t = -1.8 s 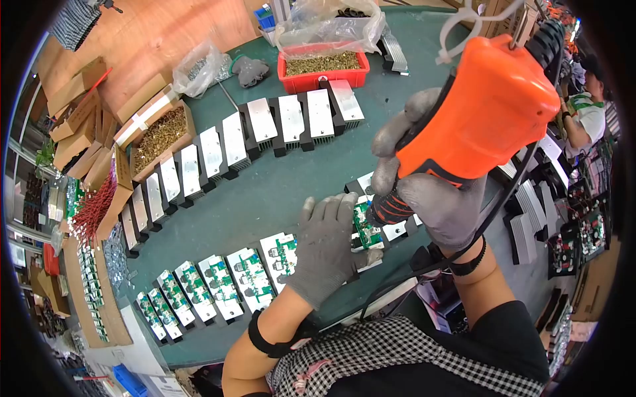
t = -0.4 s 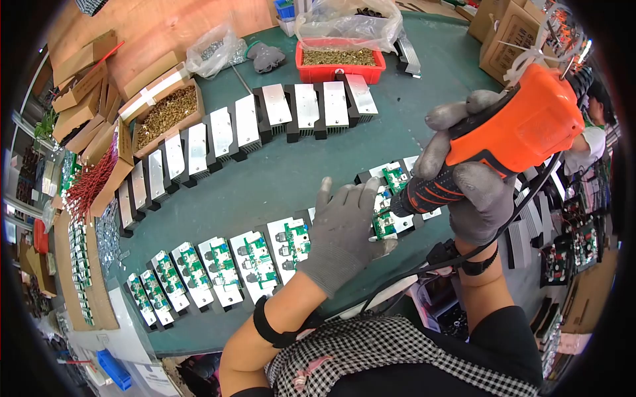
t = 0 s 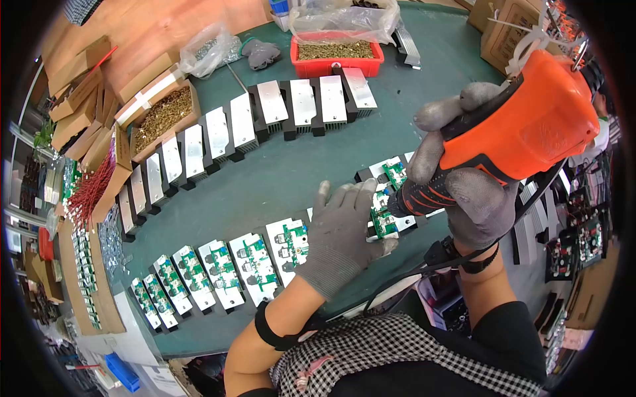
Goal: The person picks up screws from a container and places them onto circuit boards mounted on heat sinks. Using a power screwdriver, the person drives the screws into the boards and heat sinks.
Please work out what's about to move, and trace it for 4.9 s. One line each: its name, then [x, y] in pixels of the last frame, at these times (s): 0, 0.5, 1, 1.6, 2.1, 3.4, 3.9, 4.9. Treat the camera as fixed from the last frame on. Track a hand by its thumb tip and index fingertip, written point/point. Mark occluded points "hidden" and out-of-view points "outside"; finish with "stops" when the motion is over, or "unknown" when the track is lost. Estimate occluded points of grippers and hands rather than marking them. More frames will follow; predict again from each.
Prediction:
orange power screwdriver: [502, 137] [507, 138] [547, 155] [501, 262] [559, 237] [594, 143] [550, 106] [526, 98]
left hand: [393, 243]/[373, 183] [390, 239]/[371, 186] [383, 234]/[359, 182] [271, 325]/[271, 317] [293, 311]/[299, 297] [422, 224]/[415, 187] [423, 219]/[399, 146] [419, 216]/[394, 151]
right hand: [444, 170]/[459, 80] [422, 169]/[451, 93] [474, 213]/[504, 69] [440, 314]/[476, 140] [520, 283]/[545, 120] [592, 168]/[575, 73] [510, 116]/[517, 56] [480, 115]/[487, 59]

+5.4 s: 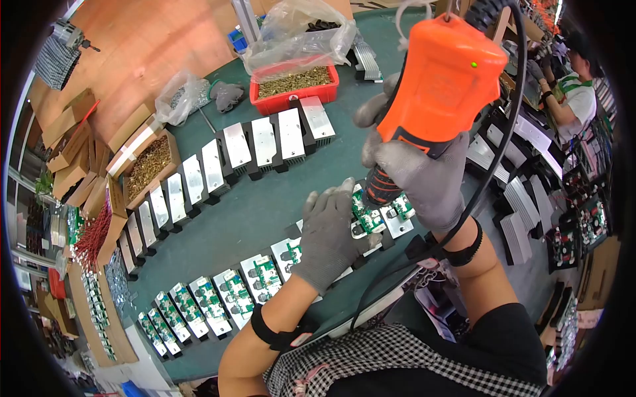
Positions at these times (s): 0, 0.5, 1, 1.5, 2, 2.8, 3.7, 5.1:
orange power screwdriver: [429, 104] [474, 107] [448, 109] [443, 108] [441, 110] [428, 141] [491, 95] hidden
left hand: [377, 238]/[347, 182] [385, 235]/[356, 173] [382, 234]/[348, 177] [385, 239]/[349, 180] [380, 236]/[349, 180] [170, 205]/[165, 194] [274, 86]/[272, 82] [378, 222]/[370, 167]
right hand: [382, 147]/[388, 80] [415, 140]/[420, 62] [392, 145]/[398, 72] [389, 151]/[391, 98] [381, 151]/[389, 84] [400, 192]/[405, 37] [432, 138]/[451, 61] [589, 167]/[565, 31]

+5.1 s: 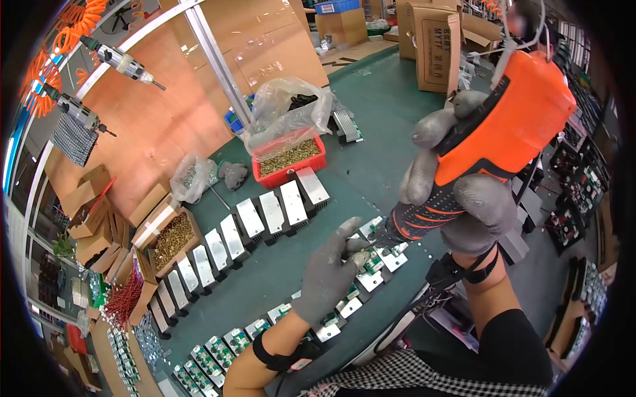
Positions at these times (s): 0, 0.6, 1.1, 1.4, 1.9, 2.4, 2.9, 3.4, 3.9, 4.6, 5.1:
orange power screwdriver: [492, 139] [472, 137] [435, 150] [435, 149] [426, 149] [416, 155] [400, 215] [128, 359] [88, 380] [112, 318] [120, 310]
handful of small metal clips: hidden hidden hidden hidden hidden hidden hidden hidden hidden [171, 350] [188, 326]
left hand: [366, 260]/[353, 221] [380, 253]/[365, 209] [401, 256]/[375, 216] [399, 255]/[376, 215] [399, 252]/[379, 222] [399, 256]/[379, 215] [222, 308]/[195, 277] [180, 384]/[172, 377] [183, 392]/[175, 382] [175, 354]/[166, 344] [159, 334]/[157, 323]
right hand: [467, 189]/[450, 88] [419, 179]/[424, 124] [402, 179]/[408, 135] [401, 179]/[407, 135] [394, 182]/[399, 140] [390, 187]/[390, 145] [371, 271]/[359, 157] [137, 383]/[107, 305] [100, 396]/[70, 344] [117, 335]/[105, 278] [121, 328]/[116, 270]

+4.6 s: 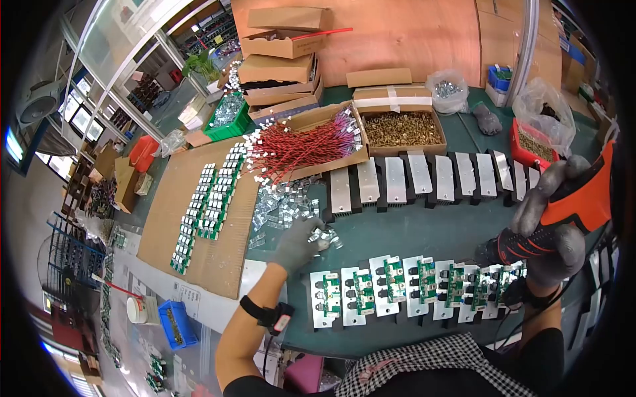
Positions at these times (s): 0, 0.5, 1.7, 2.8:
orange power screwdriver: [571, 208] [570, 203] [569, 180] [567, 186]
cardboard box of red wires: [306, 144] [306, 144] [302, 143] [402, 128]
handful of small metal clips: [324, 238] [389, 227] stops
left hand: [327, 246]/[321, 228] [356, 219]/[353, 202] [290, 177]/[296, 166] [335, 191]/[336, 187]
right hand: [558, 232]/[560, 151] [560, 224]/[558, 153] [551, 196]/[558, 146] [555, 196]/[561, 149]

